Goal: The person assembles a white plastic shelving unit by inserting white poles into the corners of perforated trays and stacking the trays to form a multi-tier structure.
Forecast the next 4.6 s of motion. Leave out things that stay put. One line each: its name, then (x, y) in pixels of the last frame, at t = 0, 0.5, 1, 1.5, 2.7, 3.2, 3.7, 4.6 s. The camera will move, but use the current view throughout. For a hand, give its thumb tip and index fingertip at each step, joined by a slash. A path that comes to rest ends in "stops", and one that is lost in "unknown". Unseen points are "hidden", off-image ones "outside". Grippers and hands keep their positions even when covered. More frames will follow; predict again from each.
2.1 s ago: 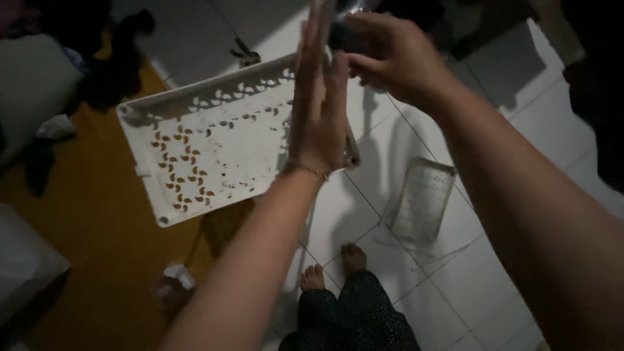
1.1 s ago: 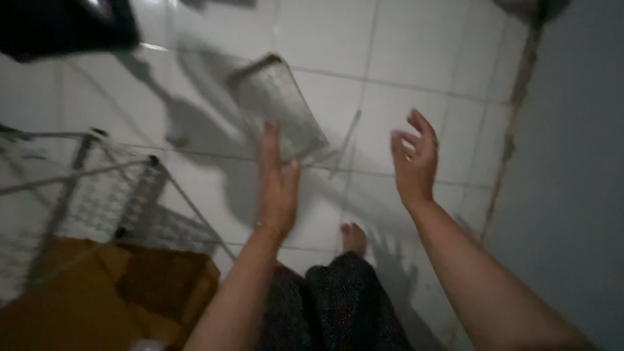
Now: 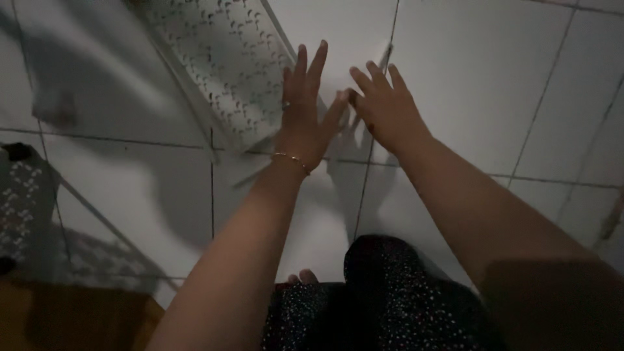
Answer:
white multi-tier plastic shelving unit: (19, 210) (19, 210) (19, 210) (19, 210) (19, 210) (19, 210) (19, 210) outside
white plastic pole: (373, 86) (370, 108) outside outside outside outside outside outside
left hand: (348, 92)/(323, 43) (279, 101)/(248, 53) outside unknown
right hand: (364, 102)/(349, 90) (400, 96)/(395, 65) outside unknown

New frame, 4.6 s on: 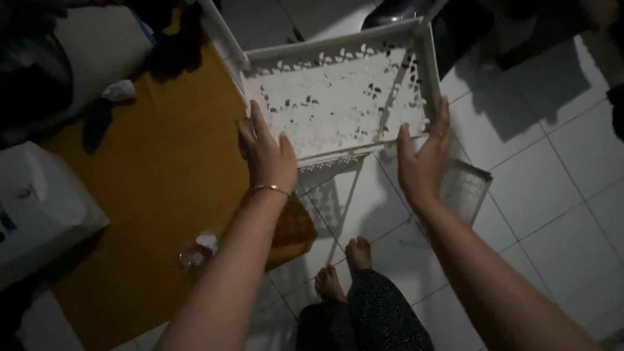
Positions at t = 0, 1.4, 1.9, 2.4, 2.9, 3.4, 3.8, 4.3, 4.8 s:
white multi-tier plastic shelving unit: (336, 98) (309, 76) (319, 218) stops
white plastic pole: hidden hidden hidden (455, 220) (455, 220) (447, 229) (419, 226) (371, 163) (309, 126)
left hand: (280, 136)/(248, 101) (254, 105)/(213, 84) (378, 222)/(368, 182) (443, 247)/(438, 205) (446, 246)/(452, 214) (438, 238)/(445, 209) (390, 239)/(392, 208) (322, 220)/(314, 193) (279, 211)/(255, 149)
right hand: (400, 127)/(446, 95) (384, 77)/(414, 37) (464, 206)/(493, 175) (478, 260)/(489, 227) (460, 239)/(459, 218) (456, 234)/(451, 226) (418, 231)/(412, 225) (375, 184)/(382, 180) (339, 136)/(361, 122)

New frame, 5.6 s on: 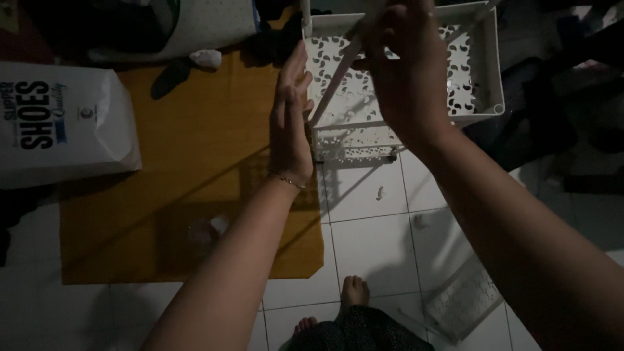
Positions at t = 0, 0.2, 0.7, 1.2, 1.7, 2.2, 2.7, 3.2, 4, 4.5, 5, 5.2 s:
white plastic pole: (346, 60) (312, 55) (341, 47) stops
white plastic pole: (424, 327) (424, 327) (424, 327) (424, 327) (424, 327) (424, 327) outside (430, 282) outside (592, 56) (537, 84) (531, 87)
left hand: (288, 96)/(300, 46) (288, 99)/(298, 57) (319, 145)/(280, 123) (409, 311)/(402, 254) (447, 328)/(453, 292) (451, 308)/(454, 279) (423, 296)/(420, 272) (415, 288)/(413, 262) (557, 139)/(576, 125) (543, 78)/(535, 41) (542, 78)/(527, 53) (545, 78)/(527, 58)
right hand: (363, 32)/outside (313, 66)/(313, 39) (324, 116)/(336, 73) (472, 290)/(503, 264) outside/(486, 326) (453, 334)/(454, 324) outside/(446, 334) (438, 284)/(441, 271) outside outside (603, 72)/(616, 34) (608, 64)/(621, 34)

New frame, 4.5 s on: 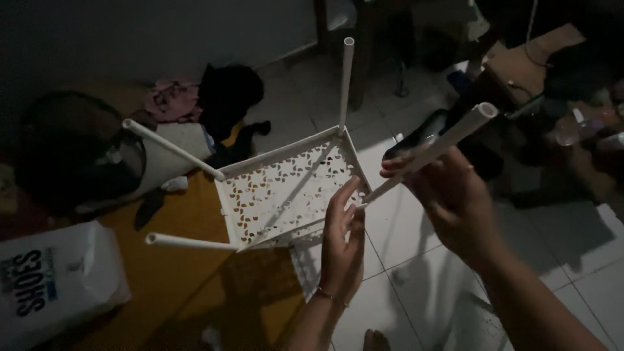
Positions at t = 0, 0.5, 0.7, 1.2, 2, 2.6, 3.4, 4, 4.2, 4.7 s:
white perforated plastic tray: (480, 327) (480, 327) (480, 327) (480, 327) (480, 327) (480, 327) (480, 327) (480, 327) (480, 327) (498, 335)
white plastic pole: (427, 156) (413, 170) (411, 172) (380, 206) (398, 200) (393, 191) (295, 188) stops
left hand: (360, 210)/(356, 181) (366, 205)/(365, 180) (369, 204)/(368, 181) (365, 206)/(363, 180) (376, 196)/(375, 174) (414, 178)/(413, 147) (380, 232)/(338, 201) (479, 321)/(469, 290) (482, 322)/(469, 305) (476, 321)/(459, 319)
right hand: (409, 180)/(404, 161) (404, 190)/(396, 171) (404, 185)/(400, 170) (378, 213)/(373, 198) (386, 200)/(390, 178) (380, 193)/(381, 183) (363, 216)/(375, 183) outside outside outside

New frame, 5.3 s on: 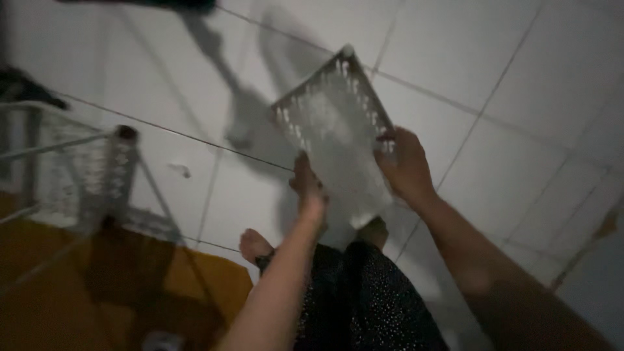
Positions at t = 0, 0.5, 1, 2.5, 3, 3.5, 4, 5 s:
white perforated plastic tray: (336, 137) (226, 276) outside outside outside outside outside hidden
left hand: (302, 156)/(300, 162) (176, 335)/(205, 291) outside outside outside (45, 313)/outside outside outside
right hand: (376, 154)/(383, 138) (307, 261)/(310, 221) unknown

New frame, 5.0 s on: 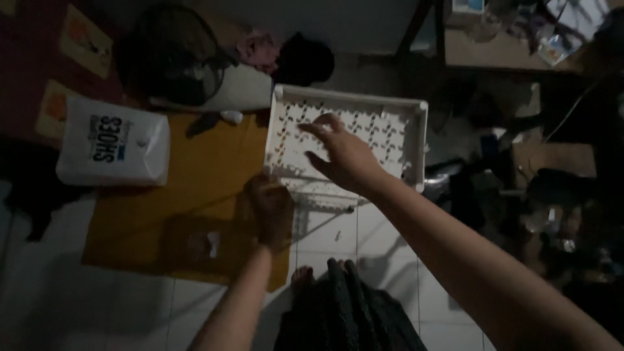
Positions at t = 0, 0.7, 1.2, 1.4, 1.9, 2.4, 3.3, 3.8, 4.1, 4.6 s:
white perforated plastic tray: (346, 138) (323, 131) (327, 139) (333, 140) (334, 137) (336, 134) (299, 153) (295, 152) (298, 147) (328, 145)
left hand: (282, 185)/(266, 177) (254, 168)/(254, 156) (258, 166)/(258, 157) (257, 173)/(261, 163) (263, 172)/(264, 164) (252, 156)/(248, 143) (368, 95)/(367, 91) (366, 95)/(358, 97) (372, 90)/(367, 87) (243, 96)/(244, 99)
right hand: (311, 158)/(304, 131) (247, 168)/(238, 154) (255, 166)/(250, 160) (255, 163)/(248, 150) (259, 163)/(252, 151) (256, 165)/(245, 155) (371, 107)/(370, 95) (368, 103)/(370, 103) (374, 98)/(372, 99) (260, 87)/(260, 82)

